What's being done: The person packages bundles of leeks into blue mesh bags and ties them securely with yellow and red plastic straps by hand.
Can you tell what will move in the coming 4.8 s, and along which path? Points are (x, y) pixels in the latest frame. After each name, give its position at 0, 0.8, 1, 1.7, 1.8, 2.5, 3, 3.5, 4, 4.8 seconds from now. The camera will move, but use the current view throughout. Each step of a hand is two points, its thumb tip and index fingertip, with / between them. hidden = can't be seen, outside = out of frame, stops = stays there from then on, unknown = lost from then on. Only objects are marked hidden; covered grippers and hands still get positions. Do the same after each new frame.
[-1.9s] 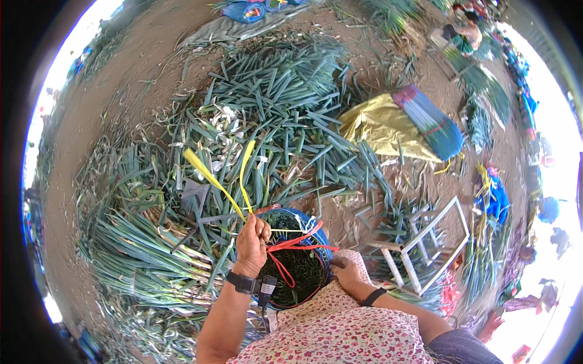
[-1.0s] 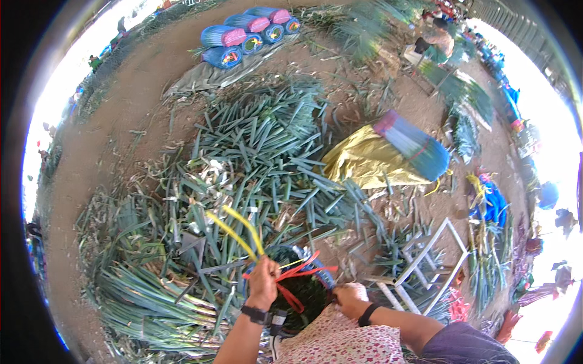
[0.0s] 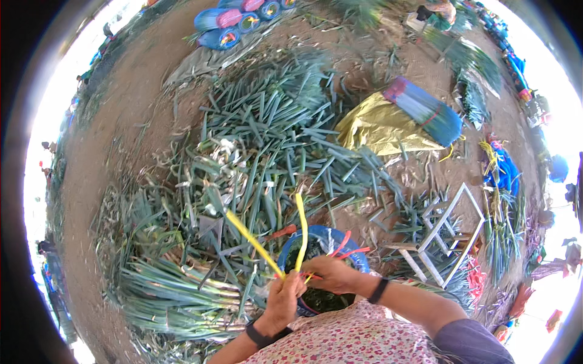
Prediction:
blue mesh bag of leeks: (323, 264) (321, 267) (315, 266) (307, 264) (308, 262) (299, 261) (290, 261) (301, 261) (307, 261) (296, 270)
yellow plastic strap: (284, 255) (273, 227) (258, 230) (275, 218) (272, 224) (277, 228) (281, 217) (251, 227) (263, 228) (258, 228)
left hand: (295, 273)/(292, 293) (283, 239)/(295, 252) (261, 243)/(260, 234) (272, 258)/(280, 269) (273, 259)/(280, 272) (306, 251)/(315, 259) (351, 230)/(353, 243) (249, 239)/(264, 241) (273, 290)/(267, 287) (292, 299)/(285, 303)
right hand: (307, 281)/(303, 271) (286, 270)/(287, 266) (289, 243)/(292, 258) (292, 221)/(290, 234) (297, 232)/(306, 235) (300, 248)/(310, 247) (284, 252)/(294, 257) (280, 244)/(284, 240) (286, 231)/(284, 229) (286, 228)/(278, 226)

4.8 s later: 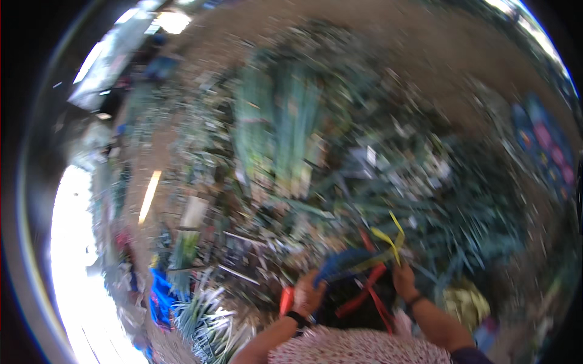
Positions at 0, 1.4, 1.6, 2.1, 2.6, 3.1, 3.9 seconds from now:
yellow plastic strap: (394, 244) (386, 263) stops
left hand: (323, 282)/(317, 273) (334, 302)/(336, 297) (334, 301)/(336, 295) (335, 305)/(334, 302) (335, 308)/(337, 302) (332, 313)/(335, 306) (330, 311)/(332, 304)
right hand: (393, 270)/(393, 261) (357, 305)/(362, 307) (356, 304)/(360, 307) (358, 304)/(361, 305) (359, 309)/(362, 309) (359, 322)/(361, 323) (367, 323)/(368, 323)

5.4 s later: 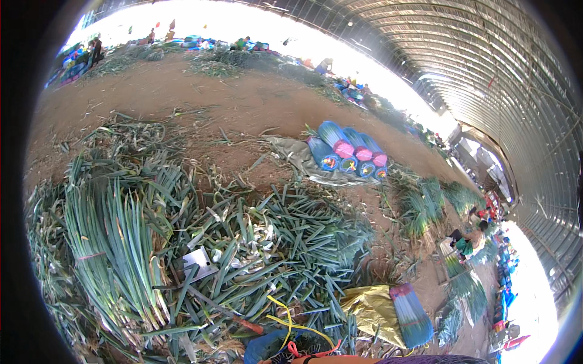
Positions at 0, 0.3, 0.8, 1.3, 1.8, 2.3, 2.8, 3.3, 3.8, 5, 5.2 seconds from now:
blue mesh bag of leeks: (284, 347) (286, 343) (286, 349) (291, 359) (289, 363) (288, 363) outside outside outside stops
left hand: outside outside outside outside outside outside outside outside outside outside/(311, 362) outside/(299, 363)
right hand: (295, 354)/(292, 355) (293, 340)/(289, 340) (286, 346)/(283, 345) (294, 362)/(292, 360) outside outside outside outside outside outside unknown

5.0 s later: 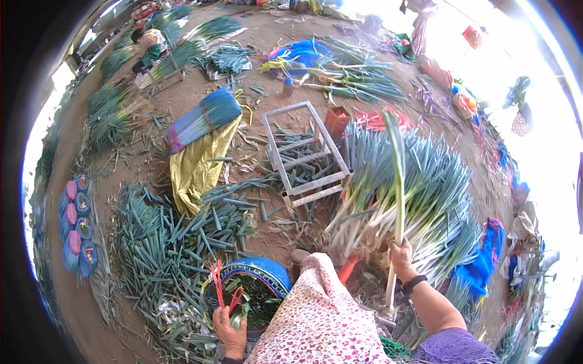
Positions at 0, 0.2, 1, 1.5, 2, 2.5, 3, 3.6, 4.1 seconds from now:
blue mesh bag of leeks: (251, 293) (251, 292) (246, 298) (246, 311) (249, 309) (247, 307) (253, 300) (249, 301) (258, 295)
trimmed leek: (398, 214) (417, 220) hidden hidden hidden hidden (329, 228) hidden hidden
trimmed leek: hidden hidden hidden (270, 284) (264, 282) (284, 233) (424, 138) hidden hidden
loose leek leaf: hidden hidden hidden hidden (197, 361) (197, 361) (237, 309) (164, 347) hidden
left hand: (240, 319)/(225, 309) (245, 321)/(234, 310) (258, 322)/(252, 320) (277, 325)/(261, 323) (299, 340)/(292, 339) (262, 324)/(249, 318) (248, 316)/(241, 312) (208, 342)/(199, 339) (274, 337)/(269, 342)
right hand: (389, 239)/(392, 235) (409, 228)/(414, 222) (261, 300)/(264, 297) (261, 290)/(266, 287) (259, 301)/(262, 290) (358, 130)/(343, 133) (468, 111)/(457, 106) (258, 284)/(258, 281) (268, 303)/(269, 300)

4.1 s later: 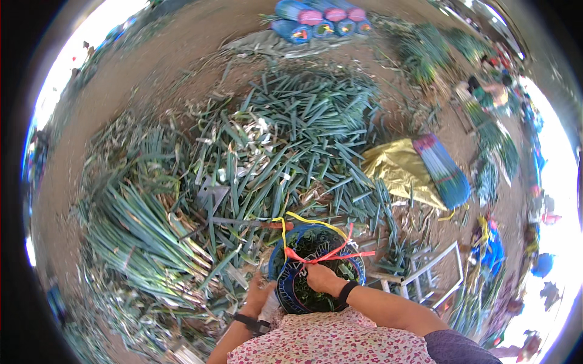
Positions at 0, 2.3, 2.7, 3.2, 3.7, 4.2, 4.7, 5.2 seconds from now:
blue mesh bag of leeks: (316, 268) (328, 270) (326, 266) (325, 272) (318, 281) (328, 269) (326, 270) (331, 270)
left hand: (270, 284)/(258, 272) (296, 294)/(279, 278) (296, 293)/(280, 277) (293, 300)/(277, 284) (286, 307)/(270, 293) (291, 298)/(276, 282) stops
right hand: (311, 280)/(312, 279) (350, 284)/(351, 283) (341, 286)/(341, 284) (353, 284)/(351, 279) (331, 292)/(336, 288) (340, 284)/(340, 280) (339, 284)/(339, 281) (333, 281)/(337, 280)

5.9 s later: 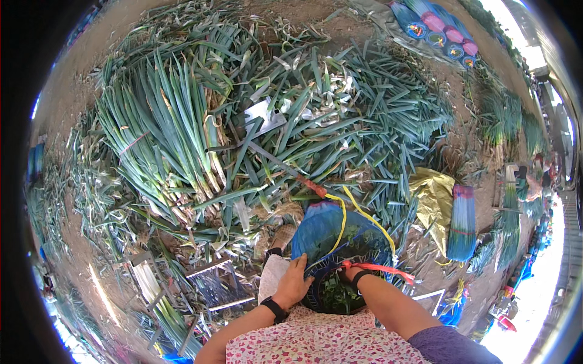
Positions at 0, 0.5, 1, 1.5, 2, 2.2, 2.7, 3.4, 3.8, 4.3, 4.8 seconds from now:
blue mesh bag of leeks: (341, 258) (333, 257) (348, 250) (348, 250) (328, 252) (330, 257) (343, 260) (350, 259) (355, 259) (365, 270) (365, 270)
trimmed leek: hidden (373, 299) (476, 352) outside hidden hidden hidden hidden hidden hidden hidden
trimmed leek: hidden hidden hidden hidden hidden hidden hidden hidden (369, 301) (443, 330) outside
left hand: (310, 279)/(303, 255) (313, 276)/(306, 248) (443, 346)/(444, 337) outside/(434, 361) (323, 277)/(327, 265) (326, 276)/(331, 264) (330, 277)/(333, 265) (325, 274)/(326, 266) (342, 291)/(364, 269) (425, 328)/(433, 320) (437, 363)/(453, 348)
right hand: (341, 272)/(344, 271) (378, 309)/(379, 308) unknown

